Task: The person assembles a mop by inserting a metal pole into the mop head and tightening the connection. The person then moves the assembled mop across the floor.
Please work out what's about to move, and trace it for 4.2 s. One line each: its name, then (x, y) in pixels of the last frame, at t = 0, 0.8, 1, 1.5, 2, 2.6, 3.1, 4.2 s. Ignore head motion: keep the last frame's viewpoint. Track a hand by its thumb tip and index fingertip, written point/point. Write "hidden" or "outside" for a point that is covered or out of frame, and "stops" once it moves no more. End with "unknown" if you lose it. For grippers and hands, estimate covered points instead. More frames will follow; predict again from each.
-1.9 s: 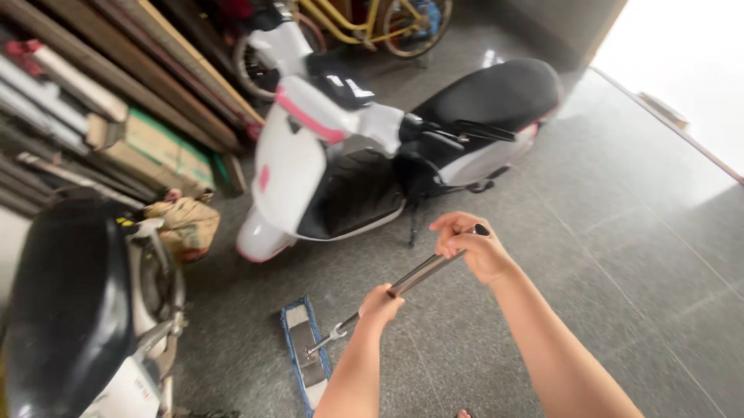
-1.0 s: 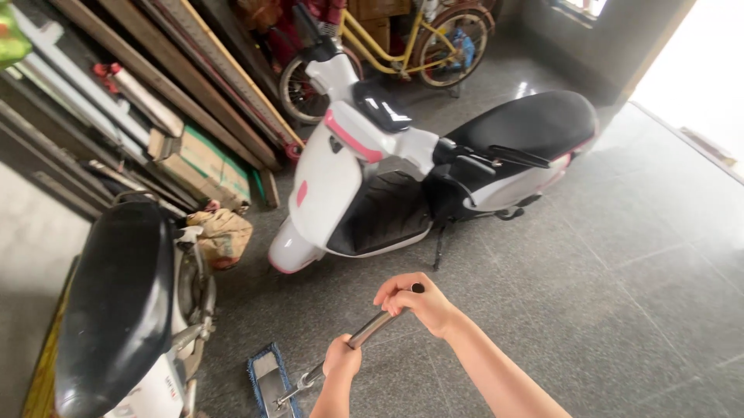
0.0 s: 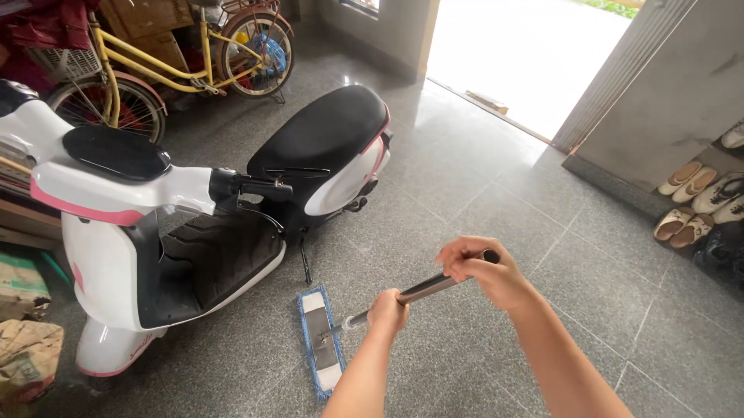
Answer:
blue flat mop with metal pole: (360, 318) (256, 398) outside outside outside (310, 368) (375, 343) outside
left hand: (403, 305)/(405, 305) (319, 360)/(317, 359) (267, 408)/(267, 406) outside outside (362, 337)/(362, 339) (426, 332)/(421, 328) outside
right hand: (457, 271)/(442, 265) (328, 305)/(317, 287) (252, 349)/(241, 332) outside outside (400, 311)/(386, 303) (503, 284)/(476, 268) (222, 390)/(202, 393)

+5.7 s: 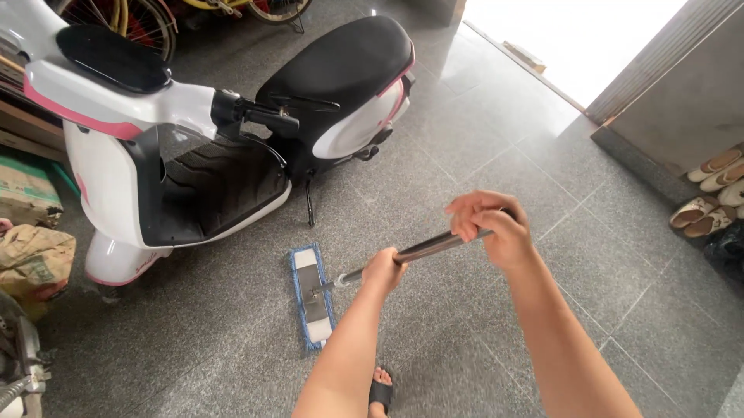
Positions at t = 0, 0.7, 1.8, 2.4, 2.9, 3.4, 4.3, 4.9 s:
blue flat mop with metal pole: (355, 275) (266, 389) outside (394, 342) (330, 392) outside outside (420, 342)
left hand: (404, 265)/(401, 265) (331, 340)/(329, 337) (325, 378)/(323, 385) (447, 318)/(439, 316) (391, 346)/(384, 344) outside (346, 396)/(343, 394) (458, 309)/(451, 309)
right hand: (473, 221)/(451, 211) (379, 292)/(350, 279) (371, 374)/(348, 374) (557, 297)/(524, 278) (472, 327)/(439, 302) outside (399, 395)/(370, 391) (579, 280)/(543, 262)

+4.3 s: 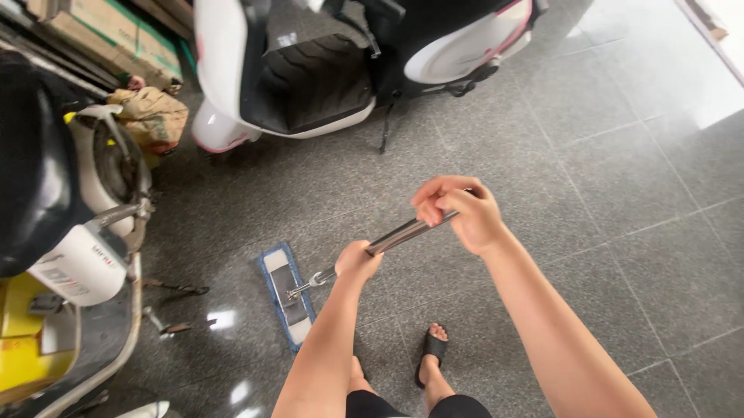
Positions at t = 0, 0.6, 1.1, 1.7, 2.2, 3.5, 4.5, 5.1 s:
blue flat mop with metal pole: (330, 272) (458, 212) (404, 243) (280, 381) outside (466, 260) outside (333, 403)
left hand: (378, 256)/(374, 257) (498, 211)/(491, 212) (453, 231)/(442, 232) (333, 317)/(328, 317) (308, 367)/(299, 360) (504, 238)/(495, 240) outside (349, 332)/(354, 327)
right hand: (439, 205)/(414, 200) (638, 154)/(606, 136) (565, 168)/(534, 149) (361, 271)/(330, 264) (330, 353)/(302, 358) (657, 189)/(614, 161) outside (404, 339)/(366, 347)

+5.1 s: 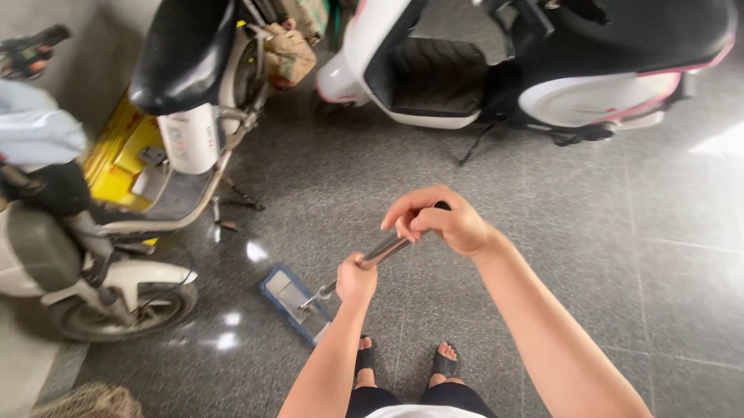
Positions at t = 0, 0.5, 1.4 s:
blue flat mop with metal pole: (331, 288) (448, 189) (448, 171)
left hand: (364, 264)/(369, 265) (469, 192)/(427, 188) (447, 176)/(447, 179)
right hand: (416, 230)/(386, 225) (524, 159)/(520, 129) (487, 170)/(485, 171)

